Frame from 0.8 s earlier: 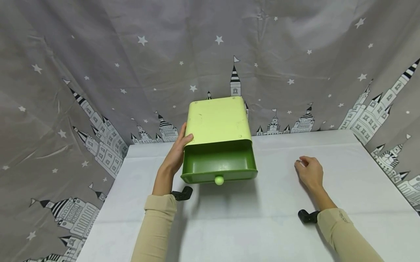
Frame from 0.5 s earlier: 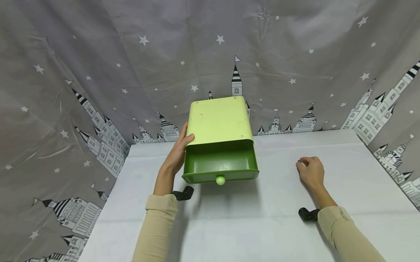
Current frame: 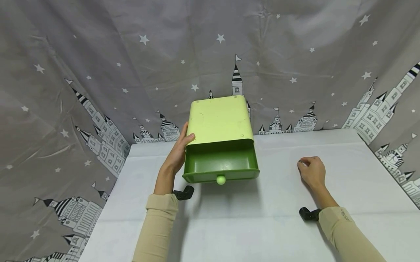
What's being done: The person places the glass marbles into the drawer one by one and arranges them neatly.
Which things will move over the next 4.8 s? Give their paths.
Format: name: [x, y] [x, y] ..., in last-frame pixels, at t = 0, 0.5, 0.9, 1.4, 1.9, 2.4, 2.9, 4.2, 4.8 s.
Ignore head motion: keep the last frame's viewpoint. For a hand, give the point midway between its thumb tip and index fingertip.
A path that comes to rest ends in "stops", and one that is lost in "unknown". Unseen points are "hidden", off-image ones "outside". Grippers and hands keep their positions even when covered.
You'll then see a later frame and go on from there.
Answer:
small glass marble: hidden hidden hidden [302, 160] [294, 159] [285, 156] [271, 153] hidden [227, 158]
right hand: [292, 162] [292, 162] [292, 162] [293, 160] [284, 158] [275, 156] [262, 154] [234, 159] [236, 158]

